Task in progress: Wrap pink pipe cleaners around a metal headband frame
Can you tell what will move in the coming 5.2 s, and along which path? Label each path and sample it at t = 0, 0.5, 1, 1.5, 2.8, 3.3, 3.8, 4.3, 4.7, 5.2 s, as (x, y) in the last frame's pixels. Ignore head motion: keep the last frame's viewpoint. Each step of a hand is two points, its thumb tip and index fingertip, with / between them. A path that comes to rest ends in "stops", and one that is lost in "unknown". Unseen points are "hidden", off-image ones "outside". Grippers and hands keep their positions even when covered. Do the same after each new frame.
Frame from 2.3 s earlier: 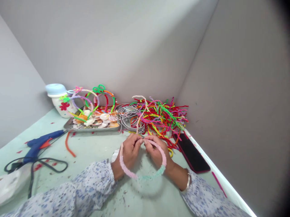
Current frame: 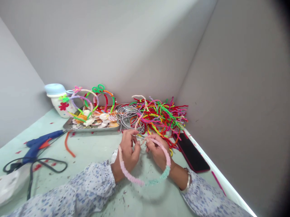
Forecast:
pink and mint wrapped headband: (155, 181) (158, 179) (173, 147) (169, 136) (152, 157) (140, 166) (143, 168) (145, 167) (139, 172) (139, 169)
pale peach-pink pipe cleaner: (136, 125) (136, 123) (134, 128) (135, 129) (129, 126) (129, 125) (131, 124) (131, 126) (131, 124) (133, 124)
left hand: (138, 141)/(138, 133) (147, 154)/(150, 155) (142, 142)/(145, 136) (143, 141)/(145, 141) (144, 139)/(145, 141) (142, 139)/(142, 142) (143, 138)/(143, 143) (144, 141)/(144, 142) (143, 140)/(142, 144) (140, 141)/(140, 146)

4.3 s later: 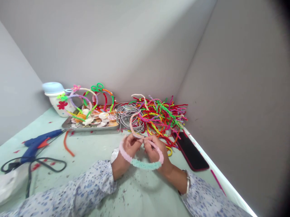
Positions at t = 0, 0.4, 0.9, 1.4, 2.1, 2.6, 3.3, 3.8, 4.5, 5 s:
pink and mint wrapped headband: (145, 166) (139, 171) (138, 168) (140, 170) (151, 172) (151, 173) (147, 174) (141, 180) (145, 184) (153, 182)
left hand: (143, 140)/(144, 140) (142, 139)/(142, 143) (140, 140)/(140, 145) (142, 139)/(141, 145) (142, 139)/(141, 137) (143, 138)/(139, 140) (143, 137)/(139, 142) (140, 140)/(137, 144) (141, 139)/(139, 140) (141, 139)/(144, 139)

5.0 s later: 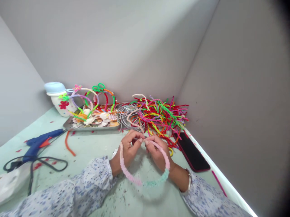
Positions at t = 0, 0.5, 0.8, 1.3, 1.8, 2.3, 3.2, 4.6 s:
pink and mint wrapped headband: (153, 183) (152, 182) (150, 181) (149, 179) (150, 171) (149, 168) (151, 170) (145, 179)
left hand: (142, 139)/(145, 139) (141, 138)/(145, 138) (141, 137)/(144, 139) (141, 137)/(143, 140) (143, 137)/(145, 139) (142, 136)/(144, 141) (142, 137)/(143, 143) (142, 138)/(141, 145)

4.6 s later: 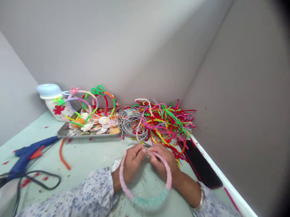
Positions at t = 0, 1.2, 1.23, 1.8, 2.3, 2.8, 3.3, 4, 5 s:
pink and mint wrapped headband: (150, 203) (157, 197) (157, 198) (158, 196) (159, 193) (160, 191) (162, 188) (180, 149) (171, 174)
pale peach-pink pipe cleaner: (137, 131) (134, 131) (134, 131) (133, 130) (134, 130) (133, 129) (133, 129) (143, 131) (139, 134)
left hand: (146, 150)/(145, 158) (148, 154)/(148, 149) (148, 154)/(148, 149) (147, 152)/(147, 147) (148, 152)/(148, 148) (146, 152)/(145, 146) (144, 151)/(142, 141) (147, 153)/(151, 152) (148, 151)/(149, 153)
right hand: (152, 153)/(148, 154) (153, 151)/(149, 150) (153, 151)/(150, 150) (152, 151)/(149, 151) (152, 151)/(149, 152) (153, 151)/(150, 152) (154, 149)/(151, 150) (158, 144)/(157, 147) (151, 152)/(151, 156)

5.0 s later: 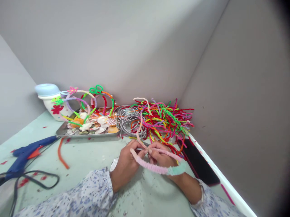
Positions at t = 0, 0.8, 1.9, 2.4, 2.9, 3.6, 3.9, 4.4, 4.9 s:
pink and mint wrapped headband: (169, 171) (155, 187) (144, 208) (144, 207) (143, 209) (142, 212) stops
pale peach-pink pipe cleaner: (138, 133) (138, 139) (137, 141) (137, 140) (137, 140) (137, 139) (137, 140) (136, 138) (136, 137)
left hand: (146, 149)/(147, 151) (146, 148)/(144, 150) (142, 150)/(142, 155) (144, 149)/(142, 155) (143, 150)/(141, 155) stops
right hand: (149, 150)/(149, 154) (149, 151)/(148, 154) (148, 155)/(145, 157) stops

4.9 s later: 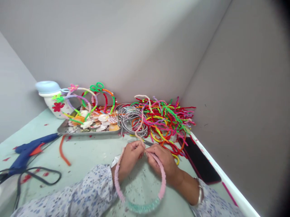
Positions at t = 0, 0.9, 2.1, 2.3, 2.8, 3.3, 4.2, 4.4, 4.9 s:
pink and mint wrapped headband: (143, 208) (155, 211) (156, 207) (156, 209) (155, 207) (154, 204) (152, 200) stops
pale peach-pink pipe cleaner: (137, 135) (137, 132) (137, 130) stops
left hand: (145, 147)/(141, 154) (145, 146)/(146, 147) (146, 146)/(147, 148) (146, 146)/(148, 147) (146, 146)/(147, 149) (147, 146)/(149, 149) (146, 147)/(147, 151) stops
right hand: (149, 154)/(146, 154) (152, 150)/(149, 151) (152, 149)/(150, 149) (152, 149)/(150, 149) (152, 150)/(150, 150) stops

